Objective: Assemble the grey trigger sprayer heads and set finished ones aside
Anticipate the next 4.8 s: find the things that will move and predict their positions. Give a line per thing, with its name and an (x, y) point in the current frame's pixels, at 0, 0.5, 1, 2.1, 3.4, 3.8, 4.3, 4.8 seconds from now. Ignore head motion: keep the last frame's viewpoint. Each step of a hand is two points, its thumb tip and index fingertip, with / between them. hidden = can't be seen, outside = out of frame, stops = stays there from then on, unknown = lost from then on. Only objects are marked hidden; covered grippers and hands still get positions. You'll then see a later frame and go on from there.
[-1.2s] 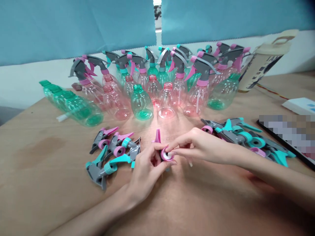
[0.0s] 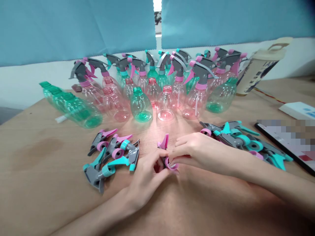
grey trigger sprayer head with pink collar: (167, 159) (166, 157) (165, 156) (167, 159) (166, 157) (165, 155) (161, 152) (120, 149)
left hand: (169, 169)/(172, 163) (175, 166)/(171, 157) (175, 164)/(170, 155) (175, 169)/(172, 158) (175, 167)/(175, 156) (170, 163)/(172, 151) (169, 161)/(172, 147) (126, 162)/(129, 148)
right hand: (174, 163)/(172, 170) (176, 152)/(179, 160) (176, 162)/(174, 167) (182, 160)/(190, 162) (178, 158)/(183, 163) (179, 156)/(187, 164) (174, 158)/(178, 165) (176, 175)/(171, 176)

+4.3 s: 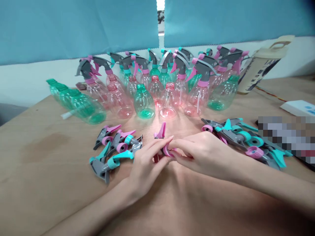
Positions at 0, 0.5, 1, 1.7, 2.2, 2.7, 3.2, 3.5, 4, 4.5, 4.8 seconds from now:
grey trigger sprayer head with pink collar: (164, 146) (124, 142) (120, 145) (114, 148) stops
grey trigger sprayer head with pink collar: (209, 127) (209, 127) (209, 127) (209, 127) (205, 123) (203, 150) (183, 161) (169, 151) (165, 151) stops
left hand: (171, 153)/(174, 140) (131, 154)/(134, 141) (131, 157)/(135, 142) (212, 135)/(203, 120) (203, 127)/(204, 120) (204, 154)/(213, 143) (184, 165)/(189, 152) (170, 155)/(172, 147) (169, 153)/(166, 146) stops
right hand: (176, 150)/(180, 157) (178, 165)/(173, 167) (225, 167)/(217, 162) (257, 175)/(251, 152) (243, 169)/(240, 147) (222, 164)/(217, 142) (211, 157)/(208, 139) (197, 170)/(188, 158) (181, 167)/(178, 166) (172, 166)/(179, 163) (172, 160)/(175, 163)

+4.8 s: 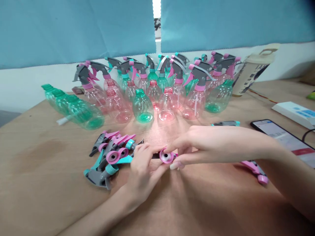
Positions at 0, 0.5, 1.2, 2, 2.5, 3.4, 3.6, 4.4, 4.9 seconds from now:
grey trigger sprayer head with pink collar: (166, 156) (171, 159) (172, 161) (174, 166) (177, 166) (181, 169) (182, 170) (175, 161) (171, 159)
left hand: (169, 159)/(166, 153) (175, 164)/(174, 158) (176, 165)/(172, 164) (177, 168)/(175, 171) (180, 170)/(176, 172) (186, 181)/(186, 169) (186, 179)/(185, 166) (177, 168)/(177, 160) (177, 165)/(172, 156)
right hand: (175, 165)/(177, 168) (179, 158)/(181, 167) (179, 157)/(184, 165) (183, 165)/(180, 174) (185, 161)/(187, 175) (197, 157)/(198, 164) (194, 151)/(198, 158) (178, 152)/(177, 160) (176, 149)/(187, 159)

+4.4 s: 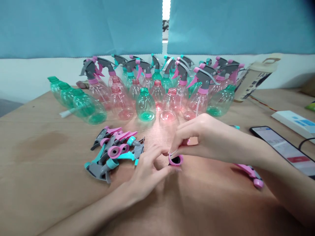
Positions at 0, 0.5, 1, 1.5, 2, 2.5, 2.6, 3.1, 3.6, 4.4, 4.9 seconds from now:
grey trigger sprayer head with pink collar: (175, 159) (171, 157) (171, 158) (172, 158) (171, 159) (170, 157) (170, 158) (171, 158) (170, 157) (169, 159) (169, 173)
left hand: (176, 167)/(176, 158) (176, 163)/(172, 154) (178, 167)/(173, 156) (178, 166)/(173, 154) (178, 165)/(174, 155) (175, 162)/(171, 156) (177, 163)/(172, 158) (176, 163)/(173, 155) (174, 161)/(173, 153) (174, 162)/(171, 158) (178, 176)/(175, 167)
right hand: (180, 151)/(177, 158) (178, 147)/(187, 157) (178, 161)/(179, 163) (182, 154)/(177, 153) (180, 156)/(173, 151) (180, 157)/(173, 158) (176, 158)/(175, 158) (184, 151)/(180, 157) (181, 154)/(179, 156) (181, 156)/(180, 164) (180, 173)/(185, 181)

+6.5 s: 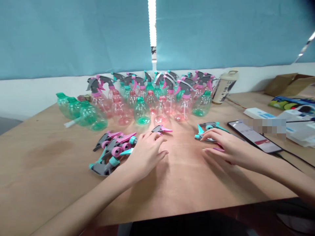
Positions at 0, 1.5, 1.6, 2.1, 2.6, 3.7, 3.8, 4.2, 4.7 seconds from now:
grey trigger sprayer head with pink collar: (159, 130) (149, 134) stops
grey trigger sprayer head with teal collar: (203, 133) (189, 153) (191, 155) (181, 148) (167, 144) (163, 148) (163, 148) (161, 147) (165, 148)
left hand: (165, 151)/(165, 144) (195, 157)/(192, 148) (202, 165)/(197, 153) (184, 154)/(184, 146) (169, 151)/(170, 141) (166, 150)/(167, 142) (167, 151)/(167, 143) (166, 149)/(165, 141) (167, 153)/(171, 142)
right hand: (206, 150)/(203, 143) (202, 137)/(196, 130) (204, 138)/(197, 131) (205, 142)/(210, 124) (198, 132)/(197, 126) (173, 146)/(177, 151) (173, 145)/(175, 149) (170, 152)/(173, 154) (169, 143)/(171, 151)

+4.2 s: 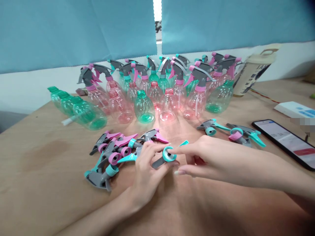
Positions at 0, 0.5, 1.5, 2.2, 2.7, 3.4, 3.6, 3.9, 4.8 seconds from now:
grey trigger sprayer head with teal collar: (167, 156) (173, 158) (175, 161) (177, 164) (176, 166) (183, 170) (180, 163) (174, 156) (173, 157)
left hand: (174, 160)/(172, 150) (175, 164)/(180, 152) (175, 165)/(180, 168) (176, 166)/(178, 173) (176, 168)/(180, 168) (186, 174)/(186, 175) (179, 167)/(184, 163) (174, 162)/(177, 152) (175, 164)/(177, 151)
right hand: (180, 171)/(183, 173) (178, 155)/(180, 166) (180, 160)/(177, 167) (185, 158)/(169, 158) (183, 160)/(177, 169) (191, 159)/(187, 175) (195, 157)/(191, 168) (188, 145)/(185, 152) (184, 146)/(175, 150)

